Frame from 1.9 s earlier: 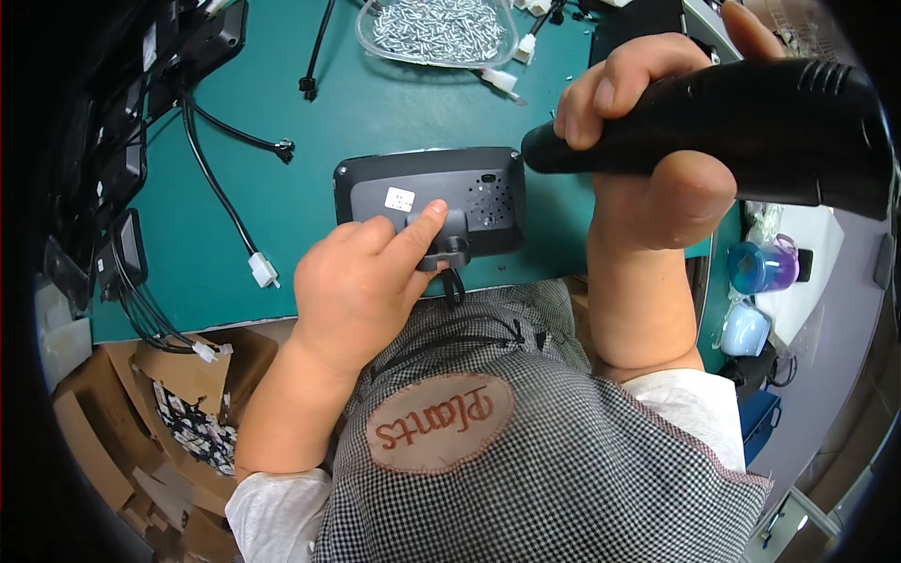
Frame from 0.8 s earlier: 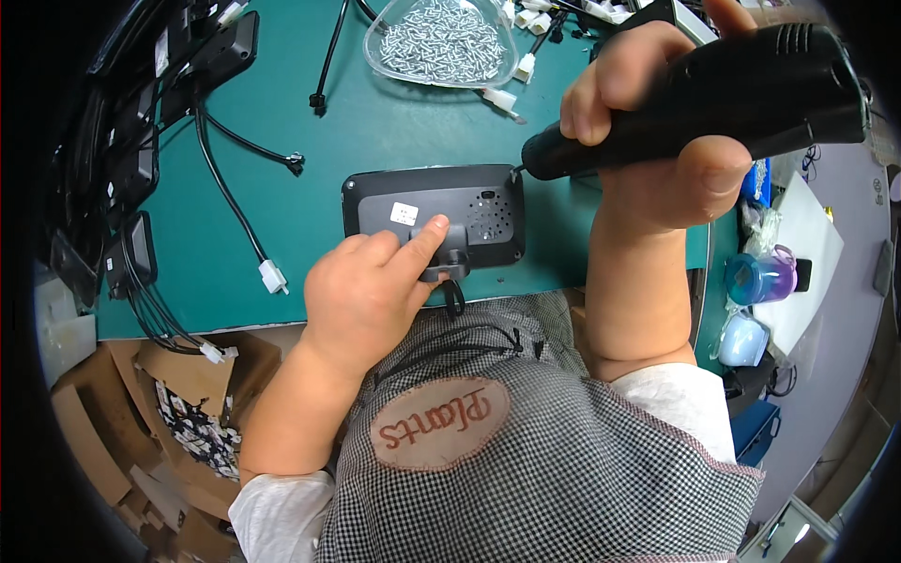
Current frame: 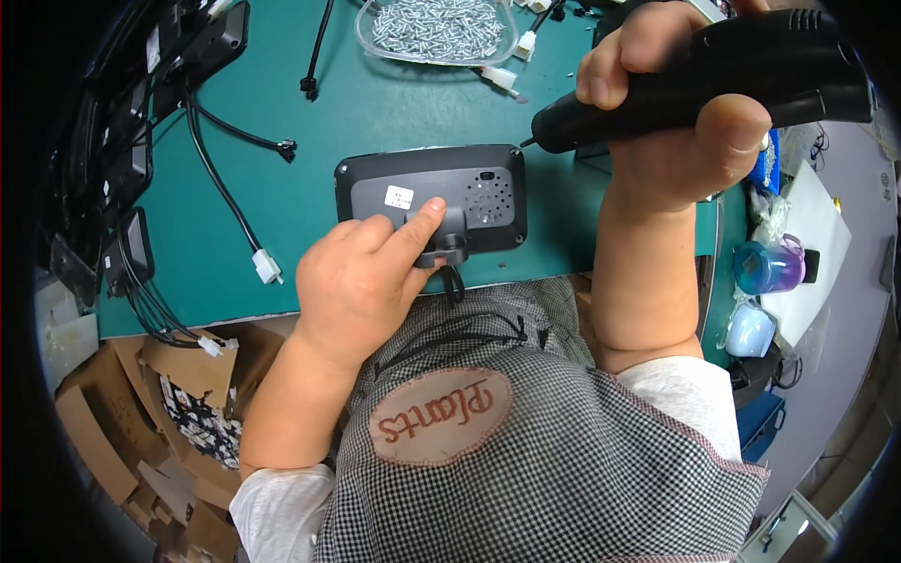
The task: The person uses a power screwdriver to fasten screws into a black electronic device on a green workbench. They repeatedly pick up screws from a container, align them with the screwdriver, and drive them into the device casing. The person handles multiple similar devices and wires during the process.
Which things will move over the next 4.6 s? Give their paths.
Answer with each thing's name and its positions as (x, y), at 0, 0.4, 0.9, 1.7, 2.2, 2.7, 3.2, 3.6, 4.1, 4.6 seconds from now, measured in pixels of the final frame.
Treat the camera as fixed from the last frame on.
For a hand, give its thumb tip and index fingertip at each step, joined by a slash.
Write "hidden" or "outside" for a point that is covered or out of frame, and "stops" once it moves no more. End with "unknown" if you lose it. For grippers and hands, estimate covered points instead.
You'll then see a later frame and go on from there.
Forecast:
black power screwdriver: (704, 84) (706, 100) (690, 100) (751, 188) (712, 274) (738, 269) (750, 280) (750, 271) (714, 253) (669, 247)
left hand: (419, 269)/(440, 207) (412, 267)/(441, 206) (411, 267)/(438, 207) (441, 244)/(419, 177) (374, 178)/(515, 207) (466, 262)/(482, 251) (495, 253)/(509, 275) (531, 272)/(532, 272) (428, 214)/(400, 168) (421, 218)/(398, 176)
right hand: (839, 190)/outside (805, 260)/outside (717, 237)/outside (858, 326)/(870, 154) (833, 395)/(883, 203) (845, 398)/(891, 210) (851, 396)/(887, 248) (857, 371)/(881, 230) (770, 355)/(807, 189) (693, 368)/(748, 120)

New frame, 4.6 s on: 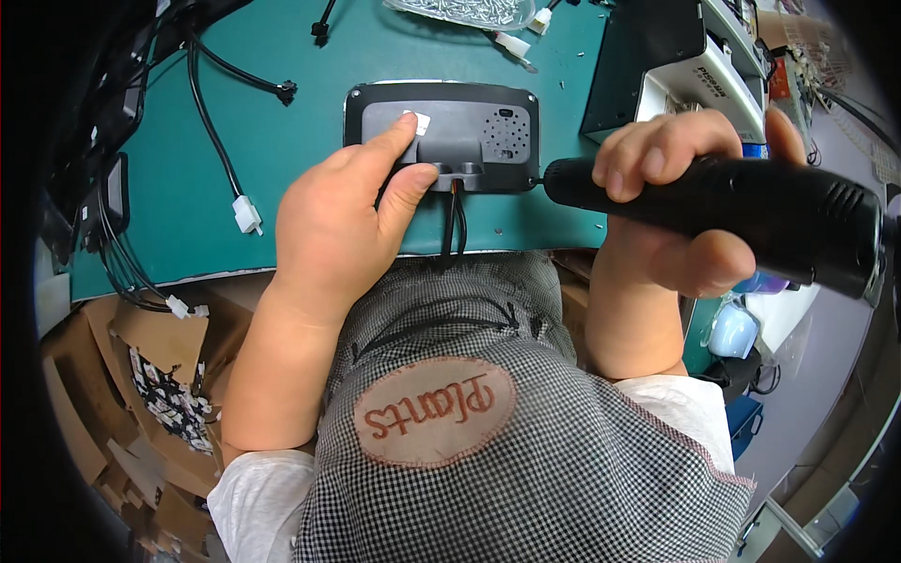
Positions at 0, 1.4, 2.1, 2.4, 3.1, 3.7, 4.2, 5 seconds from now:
black power screwdriver: (718, 204) (692, 135) (748, 129) (738, 111) hidden hidden hidden hidden
black electronic device with cables: (442, 137) (416, 141) stops
black electronic device with cables: (200, 13) (200, 13) (196, 3) outside (263, 112) (267, 110) (264, 111) (165, 141)
left hand: (433, 172)/(411, 126) (388, 185)/(416, 179) (176, 24)/(173, 6) (195, 25)/(195, 10) (258, 168)/(247, 93) (268, 169)/(257, 91) (269, 164)/(258, 93) (118, 147)/(234, 69)

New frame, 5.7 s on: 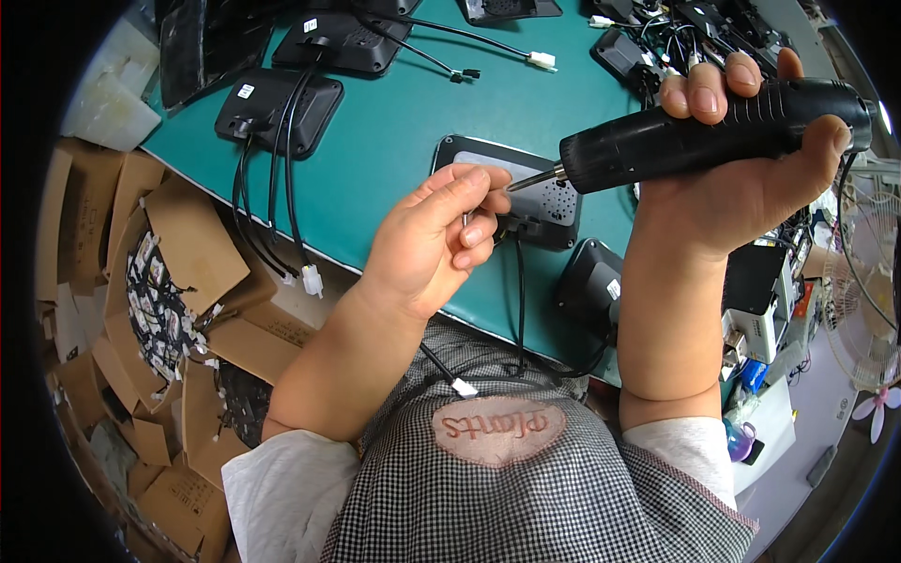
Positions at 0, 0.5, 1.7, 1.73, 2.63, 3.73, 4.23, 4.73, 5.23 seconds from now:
black power screwdriver: (707, 135) (702, 135) (715, 232) (714, 233) (706, 182) (683, 126) (676, 97) (587, 33) (555, 29)
handful of small silver screws: (466, 218) hidden hidden hidden (429, 210) hidden hidden hidden hidden
left hand: (473, 176)/(495, 172) (479, 170)/(505, 185) (490, 185)/(475, 161) (490, 185)/(475, 160) (420, 147)/(474, 165) (465, 174)/(488, 198) (480, 162)/(494, 172) (489, 206)/(462, 168) (480, 210)/(462, 170)
right hand: (844, 170)/(782, 57) (838, 176)/(780, 59) (776, 291)/(766, 165) (774, 297)/(765, 166) (855, 220)/(805, 95) (852, 163)/(763, 27) (840, 114)/outside outside (517, 6)/outside

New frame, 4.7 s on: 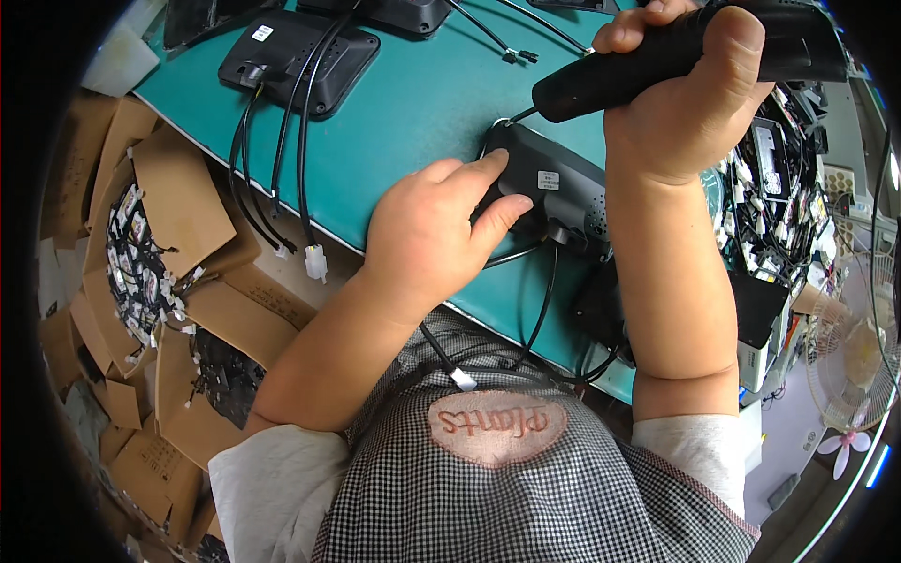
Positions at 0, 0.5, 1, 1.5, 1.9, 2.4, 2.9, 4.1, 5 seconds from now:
black power screwdriver: (687, 59) (669, 49) (722, 136) (709, 176) (732, 172) (741, 186) (746, 184) (724, 177) (666, 153)
black electronic device with cables: (549, 187) (544, 186) (545, 198) (545, 198) (545, 198) (545, 198) (545, 198) (545, 198) (527, 194)
left hand: (525, 205)/(499, 158) (512, 206)/(498, 159) (401, 118)/(476, 130) (406, 144)/(530, 146) (491, 210)/(518, 210) (487, 202)/(507, 219) (507, 182)/(521, 227) (487, 172)/(515, 187) (514, 251)/(515, 209)
right hand: (794, 33)/outside (667, 21)/outside unknown

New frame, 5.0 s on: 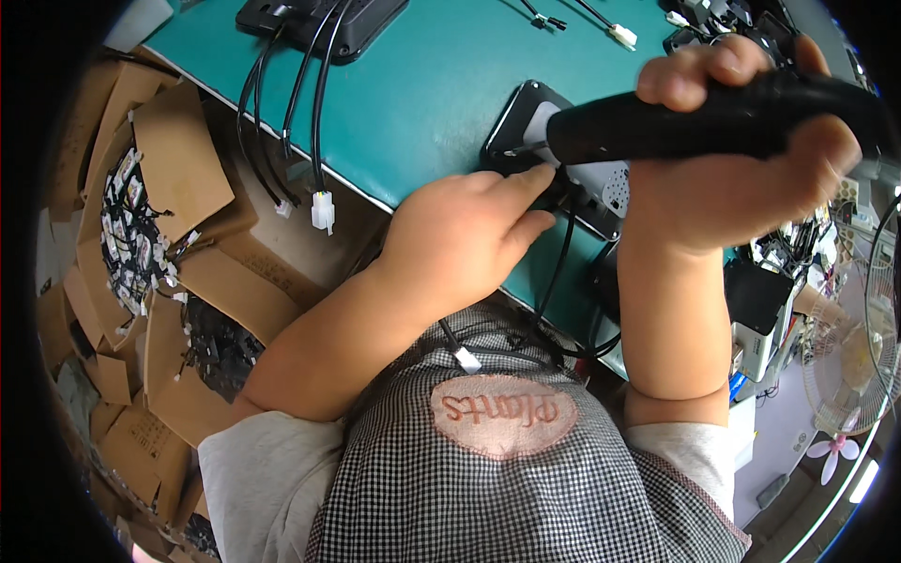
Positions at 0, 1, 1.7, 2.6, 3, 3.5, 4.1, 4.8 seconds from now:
black power screwdriver: (711, 120) (747, 146) (688, 104) (676, 93) (705, 91) (777, 195) (774, 245) (763, 267)
left hand: (540, 214)/(543, 170) (516, 167)/(522, 151) (533, 238)/(538, 161) (530, 230)/(534, 163) (537, 226)/(530, 170) (480, 87)/(565, 146) (553, 167)/(592, 204) (564, 226)/(582, 236)
right hand: (858, 205)/(793, 53) (878, 225)/(841, 86) (864, 171)/(780, 17) (839, 162)/(746, 0) (662, 211)/outside (888, 273)/(864, 145) (854, 314)/(847, 212) (837, 329)/(834, 231)

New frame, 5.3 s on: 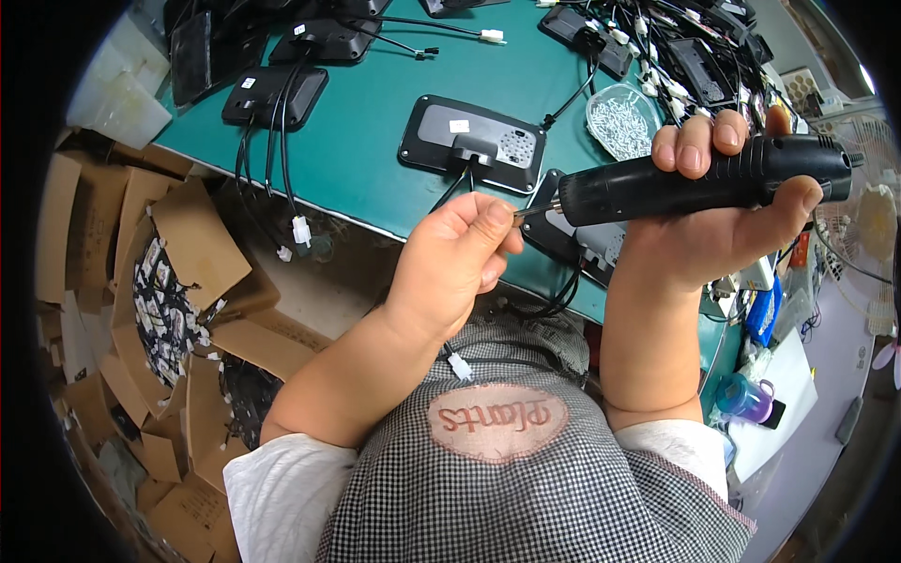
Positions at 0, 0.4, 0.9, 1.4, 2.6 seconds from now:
black power screwdriver: (701, 180) (725, 212) (765, 251) (787, 299) (793, 226)
black electronic device with cables: (574, 232) (574, 232) (574, 232) (574, 232) (259, 426)
black electronic device with cables: (472, 144) (472, 144) (472, 144) (506, 155) (252, 380)
left hand: (499, 201)/(510, 224) (516, 197)/(529, 227) (469, 202)/(424, 180) (500, 190)/(504, 190) (228, 380)/(234, 387)
right hand: (818, 226)/(773, 114) (833, 285)/(806, 160) (845, 308)/(834, 228) (853, 368)/(858, 302) (852, 278)/(845, 218)

